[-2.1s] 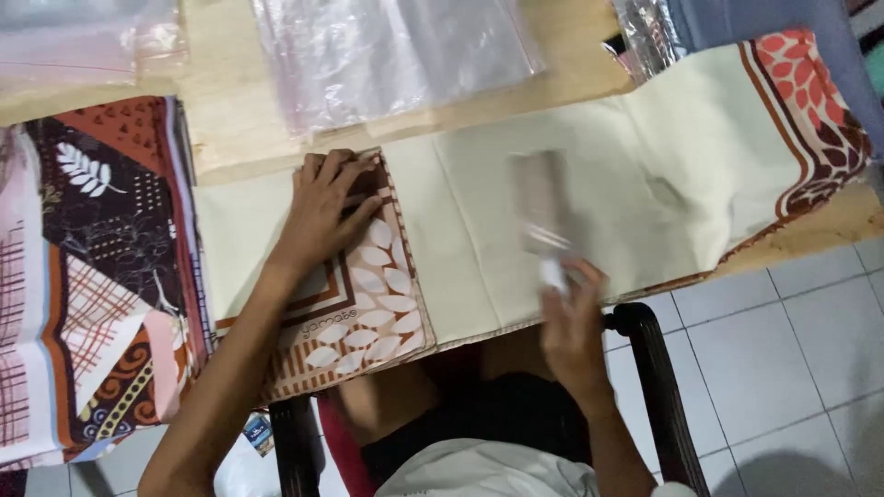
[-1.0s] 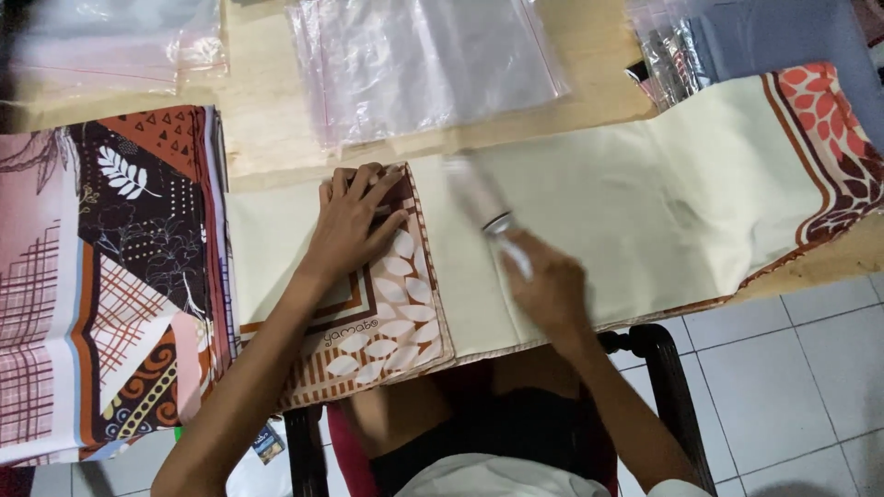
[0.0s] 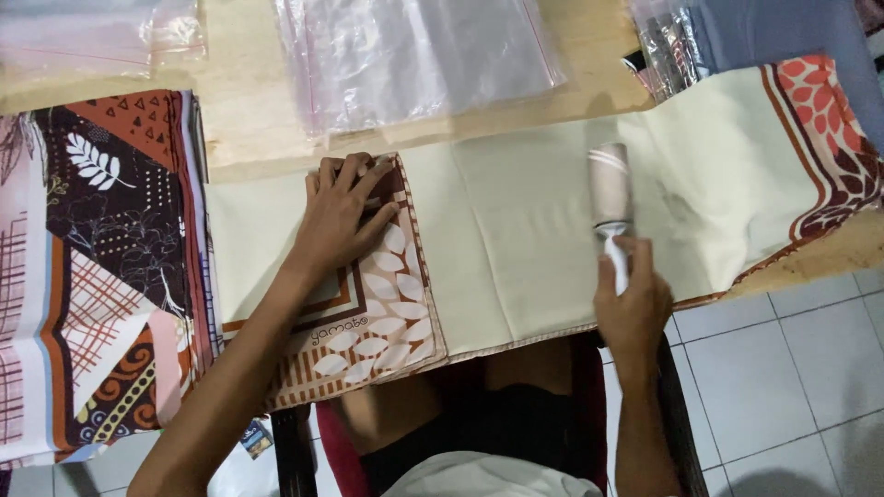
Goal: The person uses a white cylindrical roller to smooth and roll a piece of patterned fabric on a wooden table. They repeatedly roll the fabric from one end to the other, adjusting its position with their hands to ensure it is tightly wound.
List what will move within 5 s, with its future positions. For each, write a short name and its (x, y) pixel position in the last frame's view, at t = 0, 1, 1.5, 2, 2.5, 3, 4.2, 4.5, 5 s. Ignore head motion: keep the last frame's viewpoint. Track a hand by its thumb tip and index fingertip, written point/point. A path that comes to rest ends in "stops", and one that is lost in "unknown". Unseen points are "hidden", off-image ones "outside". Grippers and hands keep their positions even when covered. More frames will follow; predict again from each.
white-handled lint roller: (610, 210) (511, 288) (545, 306) (675, 297) (562, 310) (518, 330) (597, 304) (535, 303) (470, 264)
left hand: (395, 206)/(388, 170) (397, 203)/(392, 160) (440, 299)/(432, 233) (431, 372)/(453, 294) (424, 371)/(454, 294) (423, 375)/(455, 294) (431, 362)/(428, 277) stops
right hand: (605, 261)/(614, 240) (523, 345)/(527, 321) (549, 368)/(540, 353) (661, 345)/(644, 338) (571, 370)/(551, 363) (535, 389)/(520, 392) (588, 357)/(569, 352) (544, 356)/(528, 345) (503, 306)/(507, 284)

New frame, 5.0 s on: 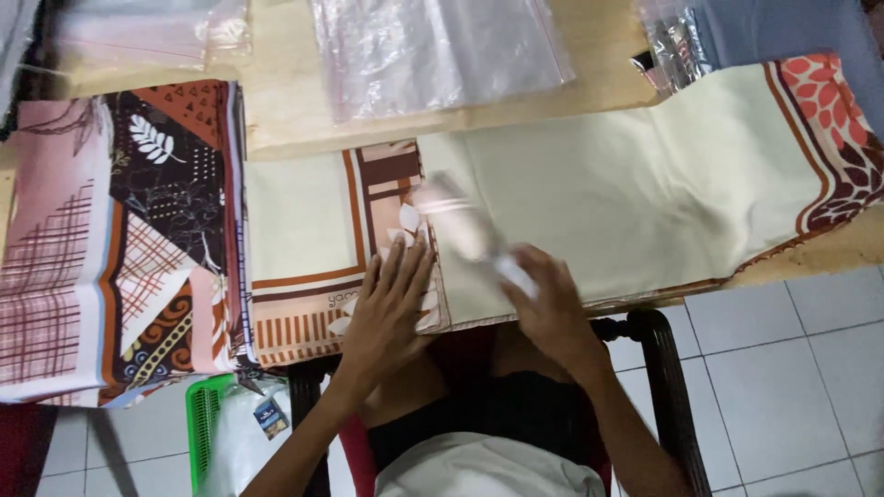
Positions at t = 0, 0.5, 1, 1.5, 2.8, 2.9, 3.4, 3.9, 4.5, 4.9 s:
white-handled lint roller: (472, 235) (451, 98) (588, 20) stops
cream scarf with leaf-pattern border: (555, 221) (555, 221) (555, 221) (533, 219) (499, 222) (504, 235) (558, 224) (596, 206) (592, 205) (588, 212)
left hand: (441, 332)/(436, 252) (450, 333)/(436, 253) (389, 281)/(380, 228) (308, 303)/(251, 286) (200, 299)/(206, 312) (216, 295)/(222, 304) (389, 258)/(382, 240) (530, 277)/(548, 254) (561, 288)/(572, 287) (585, 301)/(576, 272)
right hand: (504, 279)/(508, 257) (485, 120)/(481, 101) (598, 56)/(608, 42) (315, 189)/(265, 195) (222, 139)/(207, 145) (238, 129)/(221, 135) (372, 46)/(358, 62) (506, 97)/(505, 83) (527, 125)/(532, 95) (536, 125)/(535, 103)

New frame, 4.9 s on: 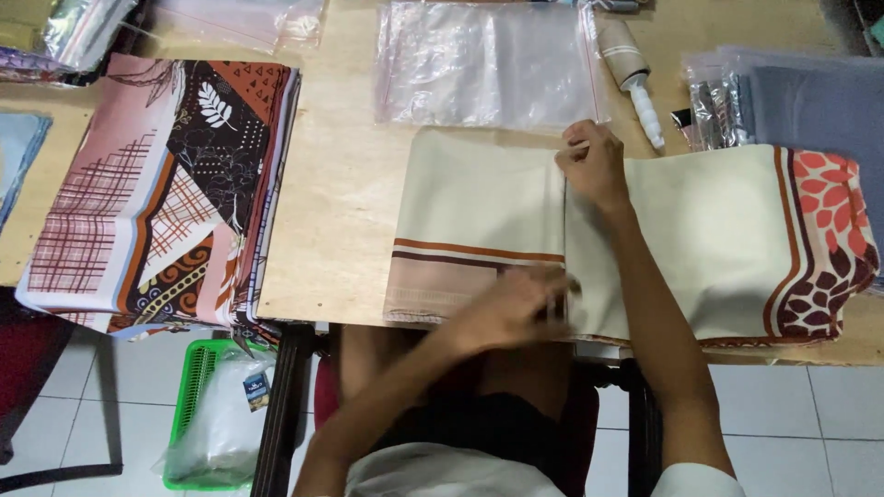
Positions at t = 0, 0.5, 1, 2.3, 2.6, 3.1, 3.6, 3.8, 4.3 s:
white-handled lint roller: (630, 73) (630, 73) (630, 73) (638, 49) (435, 210) (431, 131) (480, 168) (528, 163) (609, 191)
left hand: (573, 331)/(570, 301) (465, 181)/(461, 145) (476, 339)/(502, 296) (456, 345)/(486, 290) (456, 344)/(486, 289) (455, 357)/(484, 287) (470, 174)/(457, 134) (478, 186)/(460, 148) (544, 198)/(567, 177)
right hand: (564, 156)/(567, 136) (477, 202)/(473, 162) (422, 235)/(393, 204) (648, 99)/(659, 86) (481, 222)/(470, 201) (467, 148)/(462, 132) (488, 219)/(481, 222) (528, 207)/(519, 212) (637, 230)/(645, 211)

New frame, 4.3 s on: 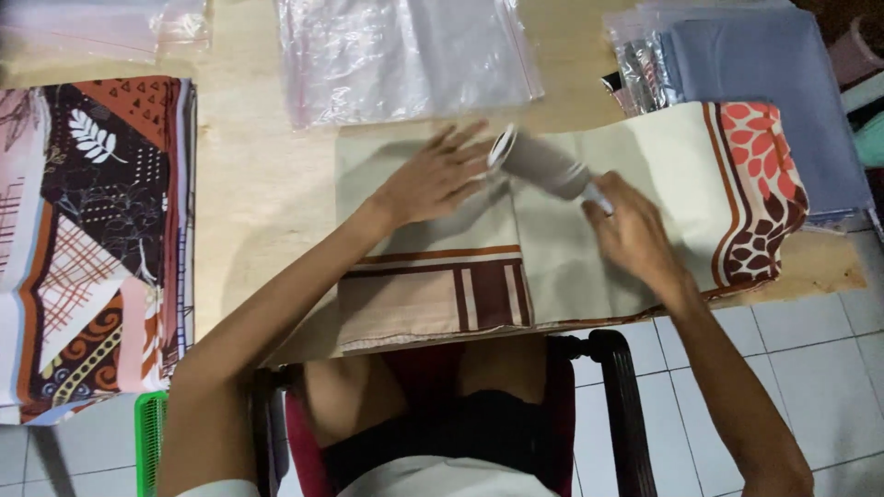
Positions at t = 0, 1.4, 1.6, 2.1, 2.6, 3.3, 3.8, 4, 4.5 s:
white-handled lint roller: (551, 171) (498, 149) (492, 122) (357, 216) (369, 358) (462, 322) (581, 274) (502, 247) (491, 144)
left hand: (487, 189)/(507, 163) (527, 359)/(560, 311) (520, 311)/(548, 271) (365, 139)/(382, 137) (364, 142)/(382, 138) (403, 283)/(398, 248) (474, 337)/(482, 292) (529, 363)/(562, 307) (528, 359)/(565, 307)
right hand: (584, 207)/(589, 186) (527, 155)/(530, 144) (528, 138)/(527, 128) (407, 223)/(394, 204) (423, 364)/(415, 341) (472, 367)/(464, 360) (604, 316)/(597, 299) (542, 262)/(539, 244) (525, 158)/(524, 140)

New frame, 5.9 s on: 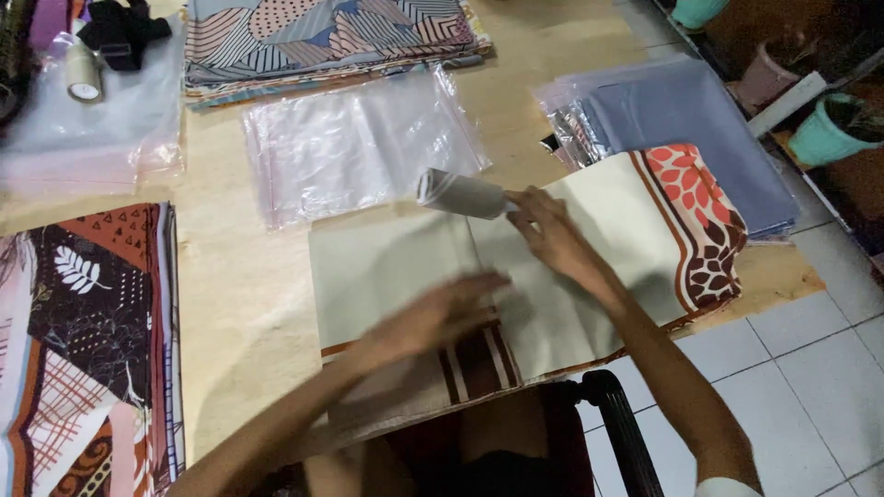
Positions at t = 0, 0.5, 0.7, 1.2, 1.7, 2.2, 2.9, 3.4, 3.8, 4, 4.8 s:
white-handled lint roller: (472, 197) (484, 320) (500, 366) (478, 287) (443, 223) (373, 248) (287, 279) (249, 273) (176, 301) (168, 309) (269, 347)
cream scarf with leaf-pattern border: (525, 286) (525, 286) (525, 286) (525, 286) (525, 286) (525, 286) (531, 294) (516, 294) (461, 311) (455, 312) (454, 306)
left hand: (491, 314)/(510, 276) (468, 262)/(485, 234) (464, 265)/(484, 235) (510, 407)/(532, 353) (515, 425)/(539, 369) (415, 391)/(411, 346) (346, 384)/(331, 349) (315, 391)/(319, 401) (253, 419)/(251, 403) (245, 423)/(245, 422) (378, 446)/(378, 391)
right hand: (514, 215)/(503, 198) (525, 320)/(513, 300) (540, 365)/(528, 342) (519, 299)/(509, 280) (475, 228)/(470, 211) (427, 241)/(396, 226) (323, 255)/(303, 252) (291, 254)/(277, 249) (228, 271)/(215, 273) (225, 277)/(212, 274) (316, 333)/(303, 318)

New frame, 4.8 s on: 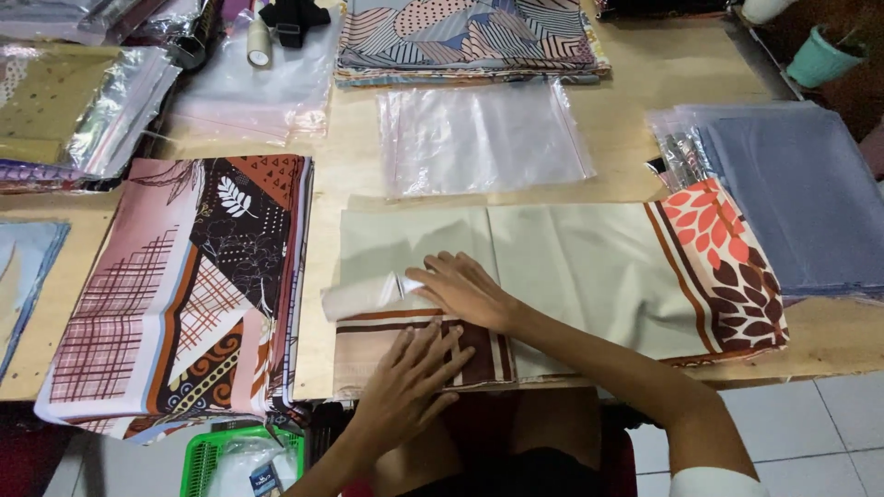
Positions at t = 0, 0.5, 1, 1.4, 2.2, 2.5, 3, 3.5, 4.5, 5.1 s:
white-handled lint roller: (376, 294) (360, 226) (364, 238) (379, 266) (435, 388) (443, 394) (557, 371) (490, 279) (514, 362) (660, 347)
left hand: (461, 399)/(475, 348) (449, 394)/(461, 343) (409, 369)/(421, 322) (356, 245)/(372, 228) (384, 273)/(394, 262) (406, 323)/(413, 304) (447, 352)/(445, 320) (521, 411)/(534, 355) (485, 335)/(480, 288) (489, 338)/(486, 288)
right hand: (417, 291)/(408, 276) (401, 236)/(393, 219) (400, 245)/(387, 220) (426, 272)/(410, 257) (474, 430)/(467, 415) (446, 435)/(441, 435) (568, 423)/(556, 420) (526, 291)/(528, 276) (533, 418)/(521, 429) (658, 397)/(647, 402)

